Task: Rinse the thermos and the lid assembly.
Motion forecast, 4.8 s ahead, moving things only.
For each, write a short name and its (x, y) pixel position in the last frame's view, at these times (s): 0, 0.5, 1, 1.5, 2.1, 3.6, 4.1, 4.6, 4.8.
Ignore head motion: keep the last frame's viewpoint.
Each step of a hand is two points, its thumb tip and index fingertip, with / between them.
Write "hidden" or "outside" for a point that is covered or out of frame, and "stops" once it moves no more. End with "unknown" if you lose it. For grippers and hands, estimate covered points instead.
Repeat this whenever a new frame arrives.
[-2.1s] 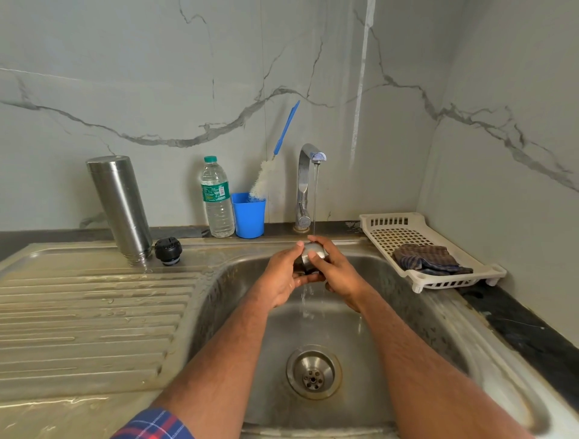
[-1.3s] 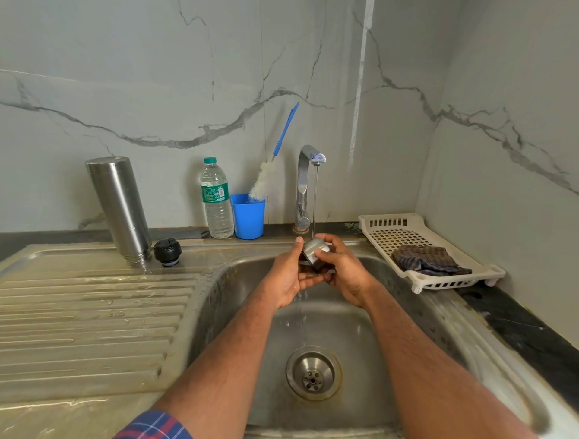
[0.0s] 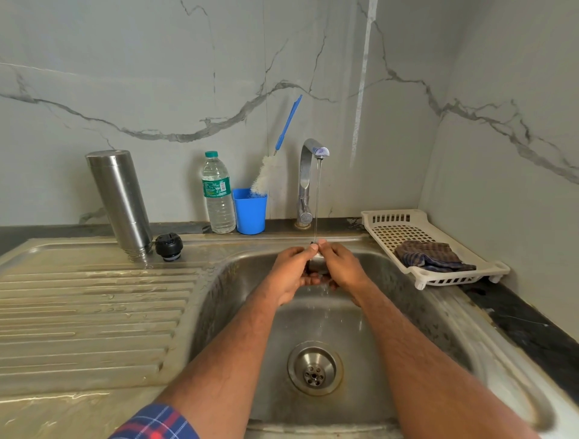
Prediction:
steel thermos cup lid: (316, 261) (312, 243) (311, 258) (310, 263) (307, 266) (312, 265) (310, 264) (315, 261) (322, 260)
left hand: (318, 245)/(322, 254) (315, 236)/(312, 242) (326, 275)/(317, 246) (324, 275)/(315, 250) (319, 279)/(314, 256) (307, 259)/(309, 255) (315, 283)/(303, 239) (313, 273)/(310, 245) (314, 268)/(307, 257)
right hand: (320, 239)/(315, 252) (320, 233)/(308, 250) (322, 237)/(320, 252) (312, 242)/(307, 250) (303, 258)/(306, 266) (325, 255)/(307, 281) (327, 268)/(316, 259) (307, 258)/(312, 269) (318, 248)/(315, 264)

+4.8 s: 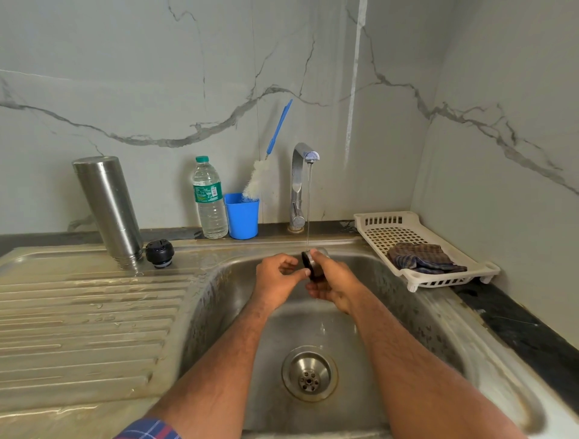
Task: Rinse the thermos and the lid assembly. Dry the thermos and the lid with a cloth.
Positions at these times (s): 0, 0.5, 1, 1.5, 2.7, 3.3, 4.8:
steel thermos cup lid: (314, 264) (314, 269) (313, 261) (312, 245) (196, 251) stops
checkered cloth: (422, 259) (422, 259) (422, 259) (422, 259) (422, 259) (422, 259) (414, 240)
left hand: (307, 272)/(300, 261) (278, 261)/(288, 248) (293, 232)/(295, 203) (265, 251)/(277, 249) (148, 282)/(144, 285) (321, 267)/(323, 270) (403, 294)/(399, 264)
right hand: (311, 252)/(308, 268) (308, 281)/(314, 256) (308, 271)/(317, 247) (298, 254)/(316, 241) (184, 260)/(196, 243) (379, 254)/(367, 253) (423, 225)/(428, 222)

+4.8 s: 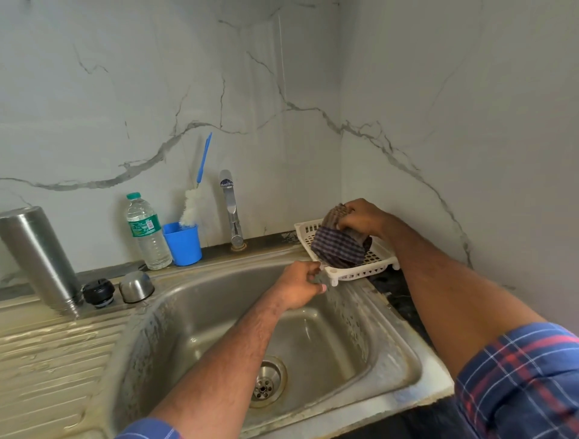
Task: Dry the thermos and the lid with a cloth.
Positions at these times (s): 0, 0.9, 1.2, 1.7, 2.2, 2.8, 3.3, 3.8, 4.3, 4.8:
steel thermos body: (42, 260) (42, 260) (42, 260) (40, 257) (34, 241) (206, 282) (218, 279) (219, 264) (203, 277) (206, 289)
checkered cloth: (339, 241) (225, 267) (154, 283) (116, 292) (163, 285) (265, 252) (283, 258) (262, 264) (233, 238) (229, 246)
left hand: (325, 291)/(323, 265) (197, 266)/(204, 256) (110, 266)/(103, 255) (64, 263)/(7, 253) (62, 267)/(18, 242) (209, 314)/(202, 265) (225, 305)/(215, 260) (239, 277)/(216, 251) (188, 263)/(203, 257) (202, 269)/(212, 267)
right hand: (338, 228)/(340, 225) (214, 269)/(207, 252) (136, 281)/(134, 273) (98, 287)/(97, 279) (145, 280)/(144, 269) (249, 256)/(246, 251) (269, 251)/(267, 244) (250, 256)/(243, 244) (207, 253)/(203, 245) (202, 263)/(207, 244)

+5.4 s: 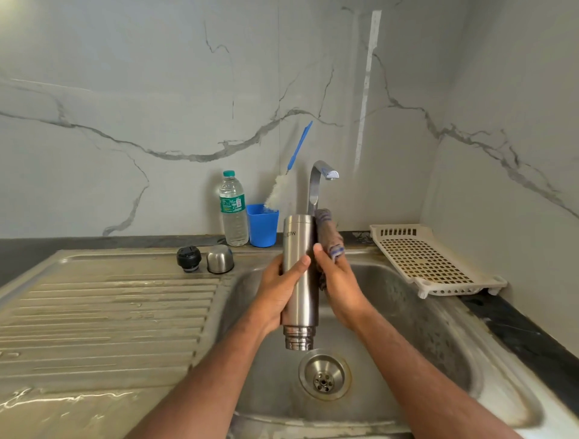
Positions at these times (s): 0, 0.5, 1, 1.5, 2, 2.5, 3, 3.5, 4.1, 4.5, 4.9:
steel thermos body: (300, 279) (298, 282) (295, 271) (283, 273) (253, 249) (257, 239) (278, 232) (301, 271) (267, 265) (274, 265) (253, 236)
checkered cloth: (329, 238) (310, 234) (323, 254) (302, 261) (305, 281) (305, 289) (321, 260) (326, 254) (299, 263) (312, 269) (307, 285)
left hand: (310, 258)/(307, 255) (300, 251)/(305, 254) (299, 248)/(302, 249) (280, 244)/(299, 252) (258, 234)/(254, 236) (261, 232)/(253, 225) (306, 250)/(269, 227) (314, 275)/(292, 242) (261, 240)/(271, 239) (270, 233)/(276, 242) (257, 228)/(234, 218)
right hand: (309, 249)/(311, 234) (302, 244)/(309, 219) (310, 254)/(304, 245) (297, 276)/(288, 260) (302, 275)/(288, 270) (321, 261)/(296, 268) (318, 258)/(313, 249) (319, 254)/(314, 234) (292, 270)/(286, 255) (309, 263)/(291, 268) (320, 262)/(307, 266)

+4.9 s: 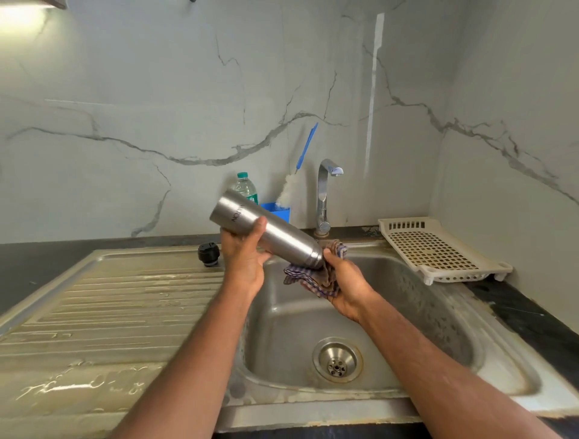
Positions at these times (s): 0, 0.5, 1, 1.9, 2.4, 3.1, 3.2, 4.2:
steel thermos body: (266, 230) (283, 237) (254, 261) (42, 327) (56, 323) (51, 324) stops
black thermos stopper: (209, 253) (209, 253) (209, 253) (209, 253) (209, 253) (209, 253) (208, 255) (269, 261)
checkered cloth: (317, 274) (339, 261) (313, 257) (159, 296) (171, 299) (264, 273) (268, 271) (299, 259)
left hand: (269, 221)/(248, 213) (289, 250)/(282, 239) (191, 234)/(248, 254) (81, 363)/(27, 314) (86, 377)/(30, 308) (215, 280)/(199, 268) (220, 276)/(202, 264) (278, 270)/(264, 247)
right hand: (328, 252)/(316, 257) (335, 241)/(335, 244) (300, 255)/(307, 246) (159, 292)/(157, 277) (174, 291)/(171, 278) (261, 267)/(262, 257) (268, 267)/(268, 258) (296, 253)/(296, 249)

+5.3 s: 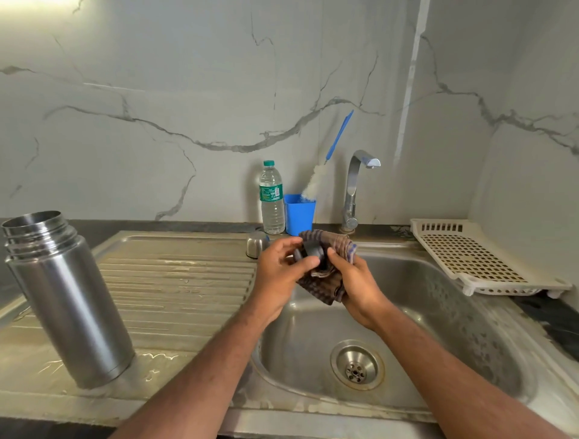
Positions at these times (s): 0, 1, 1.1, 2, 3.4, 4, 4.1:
black thermos stopper: (310, 253) (286, 257) (304, 261) (291, 247) (290, 252) (284, 240) (286, 243)
checkered cloth: (327, 266) (314, 264) (322, 258) (316, 257) (319, 261) (311, 274) (316, 273)
left hand: (317, 261)/(304, 242) (308, 263)/(296, 251) (319, 274)/(308, 255) (295, 248)/(295, 238) (302, 266)/(292, 243) (293, 249)/(279, 238) (296, 253)/(282, 237)
right hand: (328, 251)/(316, 243) (313, 267)/(303, 246) (319, 256)/(307, 240) (314, 258)/(306, 242) (320, 266)/(309, 244) (317, 271)/(304, 249) (322, 271)/(306, 247)

